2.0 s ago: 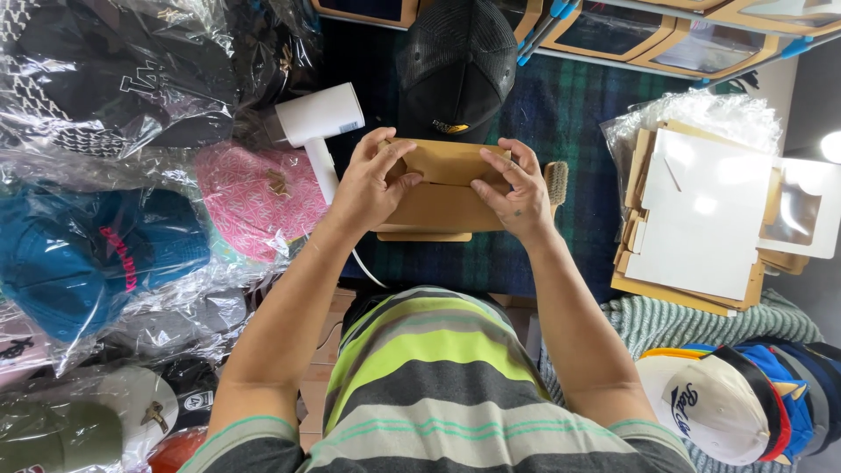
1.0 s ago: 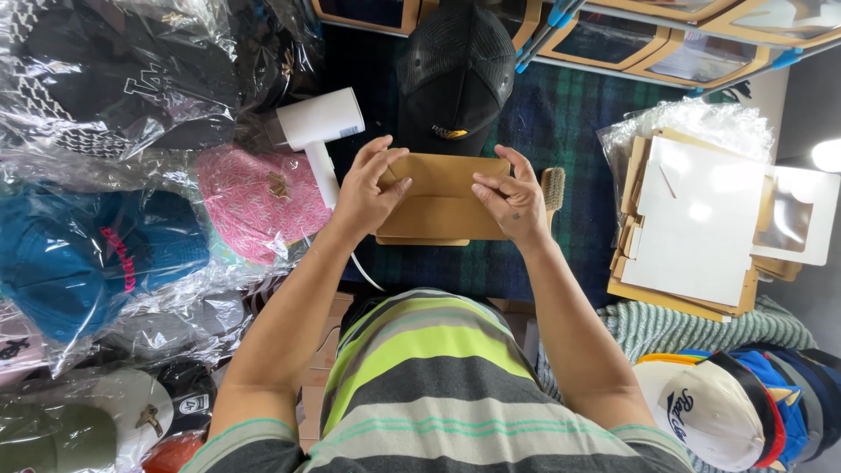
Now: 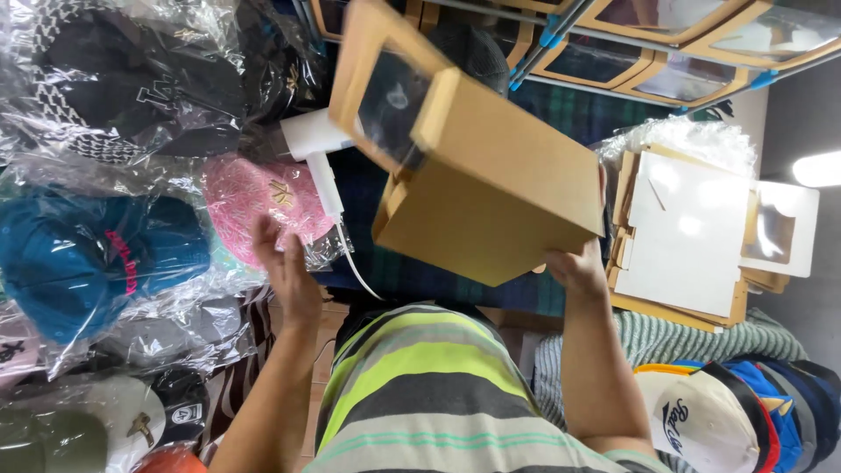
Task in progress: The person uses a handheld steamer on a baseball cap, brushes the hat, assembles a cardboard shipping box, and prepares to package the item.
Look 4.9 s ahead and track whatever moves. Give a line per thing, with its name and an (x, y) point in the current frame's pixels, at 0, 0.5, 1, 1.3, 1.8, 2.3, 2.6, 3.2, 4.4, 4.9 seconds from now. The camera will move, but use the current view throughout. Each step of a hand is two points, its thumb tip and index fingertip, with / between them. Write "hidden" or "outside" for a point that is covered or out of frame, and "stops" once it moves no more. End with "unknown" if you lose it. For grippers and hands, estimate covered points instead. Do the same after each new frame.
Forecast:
brown cardboard box with clear window: (476, 164) (436, 186) (457, 214) (465, 208) (459, 206) (464, 207) (463, 207) (463, 203) (460, 210) (460, 210)
black mesh cap with orange logo: (467, 50) (467, 50) (467, 50) (467, 50) (467, 50) (467, 50) (467, 50) (467, 50) (478, 62) (500, 28)
left hand: (296, 234)/(271, 212) (388, 215)/(381, 171) (405, 196)/(379, 160) (391, 181)/(392, 180) (388, 200)/(382, 182) (390, 203)/(389, 169) (388, 206)/(387, 170) (397, 188)/(385, 135) (412, 97)/(411, 81) (408, 69)/(398, 8)
right hand: (527, 256)/(560, 185) (562, 237)/(517, 219) (529, 226)/(516, 217) (534, 215)/(529, 202) (517, 215)/(528, 197) (531, 181)/(534, 176) (527, 182)/(524, 172) (519, 196)/(524, 169) (511, 122)/(512, 103) (540, 86)/(563, 35)

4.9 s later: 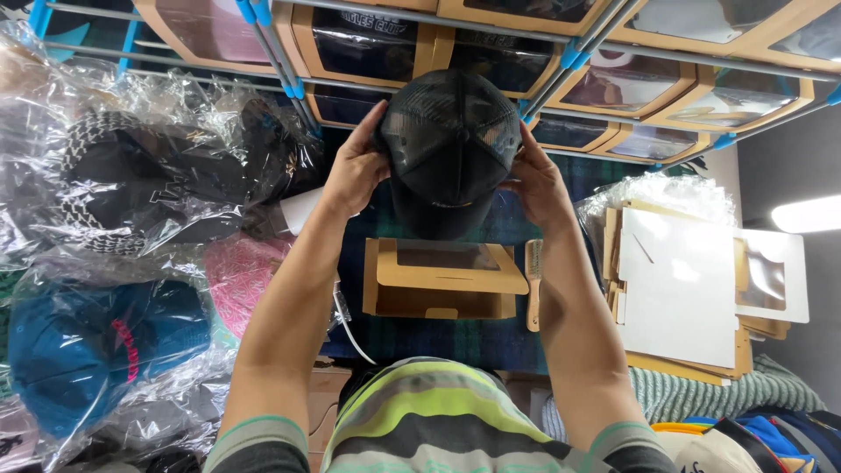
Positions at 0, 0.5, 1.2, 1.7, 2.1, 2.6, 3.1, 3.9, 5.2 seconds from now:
black mesh cap with orange logo: (447, 150) (459, 139) (467, 154) (478, 155) (475, 191) (346, 211) (456, 270) (458, 269) (438, 285)
left hand: (387, 156)/(375, 107) (380, 108)/(379, 106) (376, 106)/(399, 118) (372, 125)/(375, 103) (428, 243)/(429, 179) (290, 249)/(269, 224) (408, 285)/(415, 256) (419, 265)/(412, 252) (395, 286)/(400, 293)
right hand: (507, 164)/(521, 121) (548, 136)/(550, 119) (544, 136)/(518, 128) (556, 138)/(522, 127) (564, 163)/(522, 150) (495, 350)/(482, 337) (505, 269)/(494, 242) (493, 268)/(491, 250) (464, 299)/(468, 296)

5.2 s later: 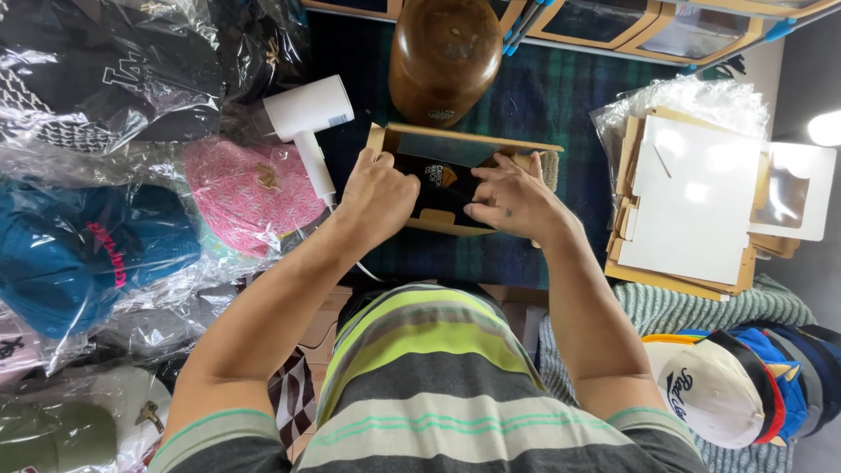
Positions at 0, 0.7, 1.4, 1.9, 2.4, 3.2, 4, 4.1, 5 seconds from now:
brown cardboard box with clear window: (453, 181) (450, 169) (448, 168) (446, 159) (449, 168) (452, 198) (458, 193) (460, 192) (455, 186)
black mesh cap with orange logo: (444, 185) (442, 177) (433, 186) (444, 214) stops
left hand: (394, 195)/(400, 202) (395, 199)/(399, 207) (420, 207)/(417, 208) (378, 177)/(368, 141) (404, 168)/(383, 140) (391, 169)/(387, 150) (406, 205)/(405, 171) (408, 207)/(406, 172) (412, 211)/(405, 176)
right hand: (470, 209)/(474, 207) (461, 210)/(466, 198) (466, 217)/(469, 206) (511, 173)/(519, 133) (510, 159)/(514, 139) (499, 176)/(505, 161) (468, 226)/(480, 212) (457, 225)/(467, 204) (509, 216)/(540, 199)

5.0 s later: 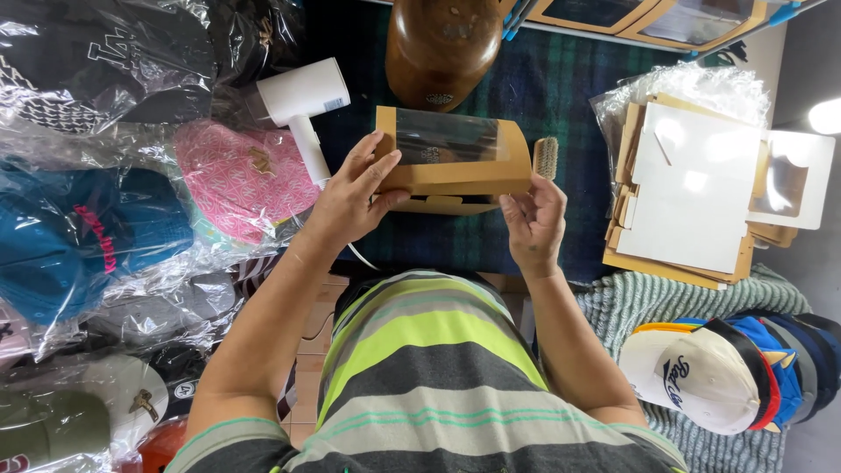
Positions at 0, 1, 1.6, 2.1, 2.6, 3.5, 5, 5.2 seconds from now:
left hand: (407, 194)/(400, 157) (403, 194)/(385, 180) (402, 196)/(382, 183) (398, 201)/(385, 181) (387, 201)/(385, 182) (375, 204)/(381, 198) (427, 204)/(427, 203) (429, 200)/(425, 202)
right hand: (506, 200)/(537, 182) (503, 207)/(509, 194) (496, 213)/(503, 199) (492, 210)/(500, 201) (485, 207)/(493, 204) (486, 206)/(488, 204) (455, 207)/(457, 203) (455, 202)/(459, 198)

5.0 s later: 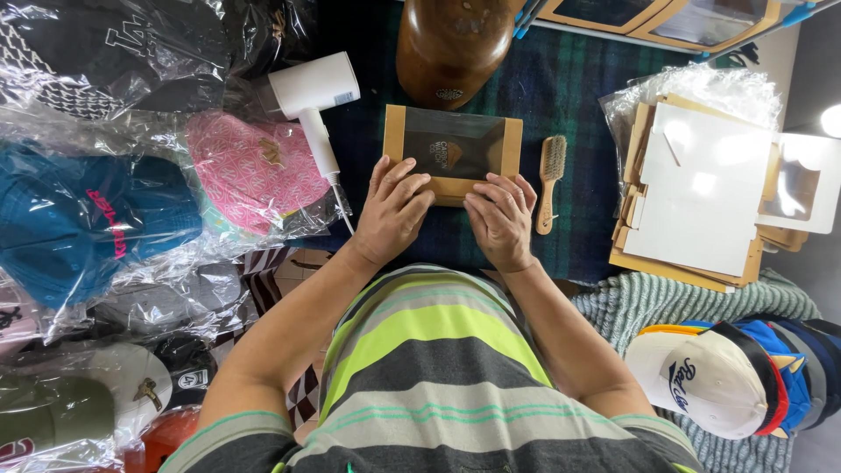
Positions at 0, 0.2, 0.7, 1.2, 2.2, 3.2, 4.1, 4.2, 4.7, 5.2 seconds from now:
brown cardboard box with clear window: (452, 155) (452, 154) (463, 187) (449, 172) (434, 183) outside outside outside outside outside
black mesh cap with orange logo: (451, 151) (451, 151) (460, 184) (449, 192) (432, 202) outside outside outside outside outside
left hand: (436, 197)/(435, 195) (437, 192)/(433, 194) (417, 227)/(393, 180) (399, 189)/(389, 167) (376, 214)/(367, 178) outside outside outside outside outside
right hand: (464, 200)/(466, 196) (464, 195)/(467, 191) (551, 205)/(525, 199) (508, 189)/(503, 169) (499, 202)/(466, 200) outside outside outside outside outside

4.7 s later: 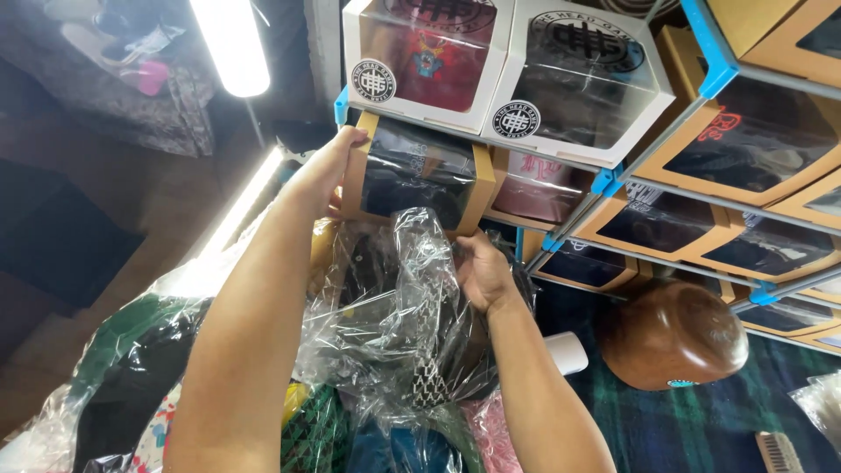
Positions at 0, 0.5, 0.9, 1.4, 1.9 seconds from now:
brown cardboard box with clear window: (418, 175) (426, 172) (428, 169) stops
black mesh cap with orange logo: (417, 175) (424, 170) (428, 167) stops
left hand: (376, 135)/(363, 155) (388, 143)/(381, 156) (387, 145)/(384, 138) (384, 144)/(369, 143) (388, 142)/(378, 148)
right hand: (460, 241)/(454, 225) (450, 241)/(456, 225) (458, 230)/(458, 224) (465, 202)/(465, 223) (464, 230)/(469, 220)

